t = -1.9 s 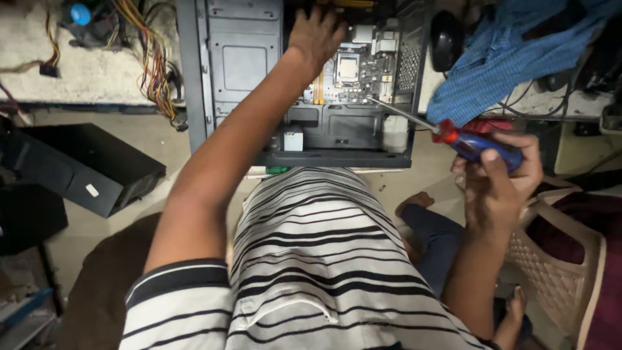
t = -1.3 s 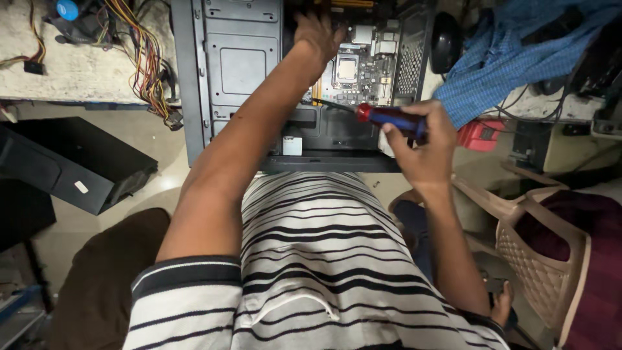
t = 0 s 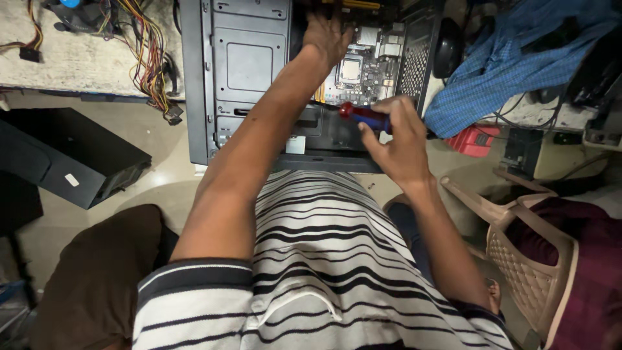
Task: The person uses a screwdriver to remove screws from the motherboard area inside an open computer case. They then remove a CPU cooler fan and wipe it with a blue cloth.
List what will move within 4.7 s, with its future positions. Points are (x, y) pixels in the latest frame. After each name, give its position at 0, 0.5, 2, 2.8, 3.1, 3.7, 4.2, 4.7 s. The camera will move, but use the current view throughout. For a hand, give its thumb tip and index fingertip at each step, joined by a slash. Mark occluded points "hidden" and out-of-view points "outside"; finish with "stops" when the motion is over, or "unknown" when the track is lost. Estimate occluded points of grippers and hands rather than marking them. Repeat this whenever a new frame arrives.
blue and red screwdriver: (357, 114) (344, 108) (318, 109) (319, 104) (320, 102) (338, 88) (331, 97) (330, 104)
right hand: (363, 123)/(379, 108) (349, 120)/(359, 104) (321, 122)/(320, 95) (329, 119)/(321, 95) (315, 111)/(321, 86) (321, 104)/(327, 89) (333, 129)/(318, 102) (314, 126)/(315, 110)

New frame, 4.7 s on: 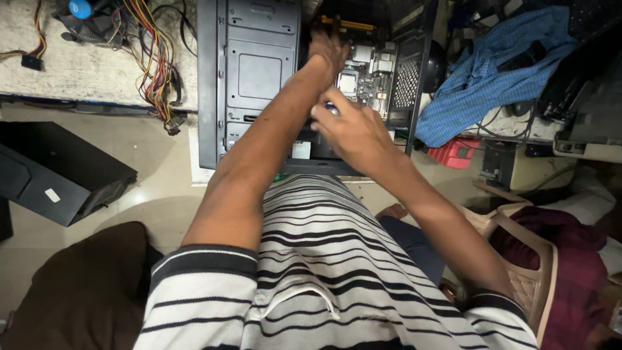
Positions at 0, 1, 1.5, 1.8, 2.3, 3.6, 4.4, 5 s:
left hand: (332, 65)/(350, 39) (330, 73)/(348, 41) (326, 81)/(350, 41) (334, 72)/(350, 42) (330, 73)/(349, 41) (330, 75)/(349, 42) (332, 75)/(350, 41) (338, 66)/(351, 41)
right hand: (316, 130)/(317, 115) (324, 126)/(321, 109) (333, 141)/(317, 115) (320, 120)/(326, 103) (334, 131)/(310, 116) (335, 136)/(318, 110) (313, 119)/(321, 104) (317, 118)/(323, 103)

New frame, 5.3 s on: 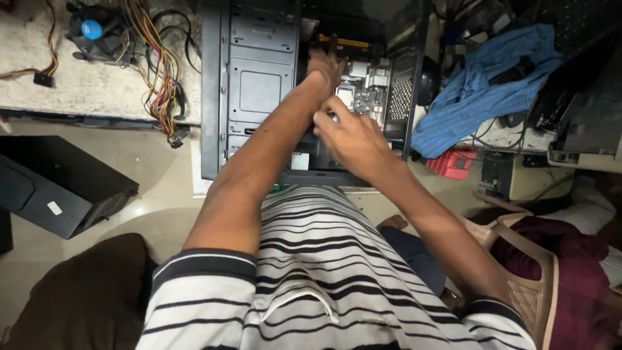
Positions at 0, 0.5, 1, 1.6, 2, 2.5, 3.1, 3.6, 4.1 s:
blue and red screwdriver: (330, 115) (328, 110) (320, 118) (332, 112) (330, 115) (327, 117) (315, 126) (316, 127) (320, 126)
left hand: (337, 74)/(347, 56) (332, 83)/(347, 53) (340, 76)/(348, 53) (327, 86)/(346, 52) (330, 86)/(345, 56) (335, 80)/(346, 53) (330, 80)/(346, 54) (363, 75)/(366, 51) (223, 184)/(222, 178)
right hand: (321, 134)/(317, 117) (315, 129)/(318, 115) (316, 129)/(324, 110) (324, 134)/(321, 114) (330, 144)/(321, 119) (314, 131)/(315, 117) (315, 140)/(317, 118) (320, 136)/(326, 118) (323, 137)/(329, 117)

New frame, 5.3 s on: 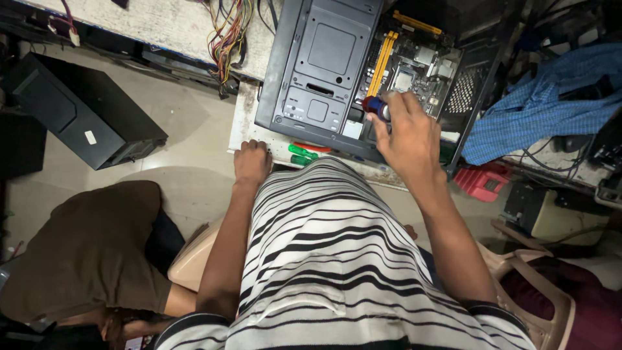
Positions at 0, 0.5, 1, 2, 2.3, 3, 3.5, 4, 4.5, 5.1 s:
blue and red screwdriver: (374, 106) (378, 103) (451, 122) (453, 134) (453, 135) (450, 174) (443, 176) (451, 182) (441, 166) (457, 157)
small metal screw: hidden hidden hidden hidden hidden (331, 153) (335, 154) (337, 151) (344, 148) (370, 135)
left hand: (270, 156)/(263, 151) (266, 155)/(263, 150) (265, 154)/(262, 150) (265, 156)/(261, 151) (265, 153)/(265, 151) (317, 156)/(316, 141) (328, 154)/(329, 144) (332, 152)/(333, 142) (340, 154)/(340, 139) (367, 142)/(371, 124)
right hand: (371, 118)/(384, 97) (375, 112)/(389, 92) (475, 135)/(493, 125) (481, 143)/(495, 140) (481, 147)/(495, 142) (520, 177)/(505, 174) (515, 186)/(505, 179) (524, 207)/(520, 188) (478, 179)/(489, 166) (491, 170)/(497, 160)

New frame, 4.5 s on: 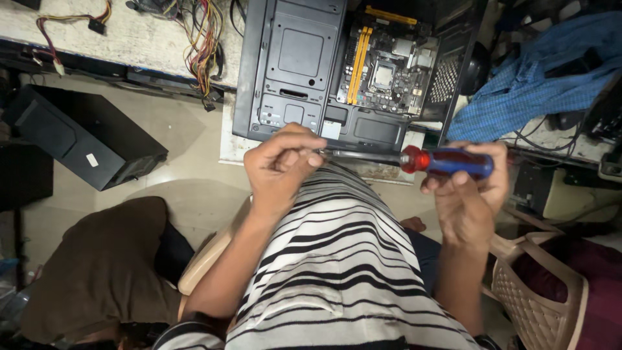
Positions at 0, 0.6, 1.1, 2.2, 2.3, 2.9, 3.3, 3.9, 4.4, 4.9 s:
blue and red screwdriver: (424, 160) (439, 149) (506, 64) outside outside outside outside outside outside outside
small metal screw: (323, 152) (347, 137) (411, 38) hidden hidden hidden hidden hidden hidden hidden
left hand: (320, 158)/(317, 144) (345, 143)/(347, 125) (392, 113)/(401, 97) (401, 72)/(376, 65) (404, 71)/(379, 70) (399, 65)/(379, 54) (397, 71)/(377, 56) (399, 69)/(383, 63) (404, 68)/(386, 64) (404, 68)/(387, 63)
right hand: (460, 171)/(471, 156) (473, 161)/(479, 149) (534, 78)/(566, 68) (446, 2)/outside (445, 1)/outside outside (443, 2)/outside (423, 8)/outside (407, 5)/outside outside

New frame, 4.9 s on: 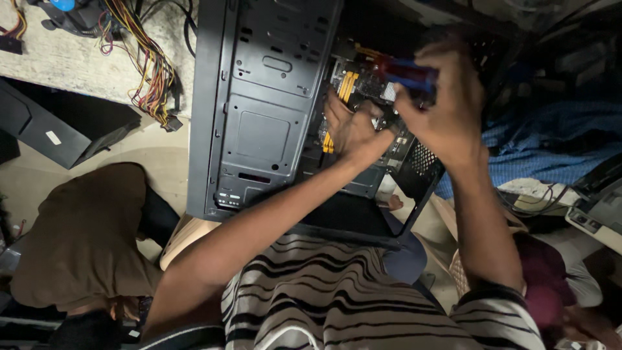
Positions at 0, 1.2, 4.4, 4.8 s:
blue and red screwdriver: (398, 71) hidden (370, 40) (373, 46)
left hand: (394, 128)/(377, 114) (387, 123)/(370, 95) (371, 54)/(364, 24) (368, 55)/(364, 29)

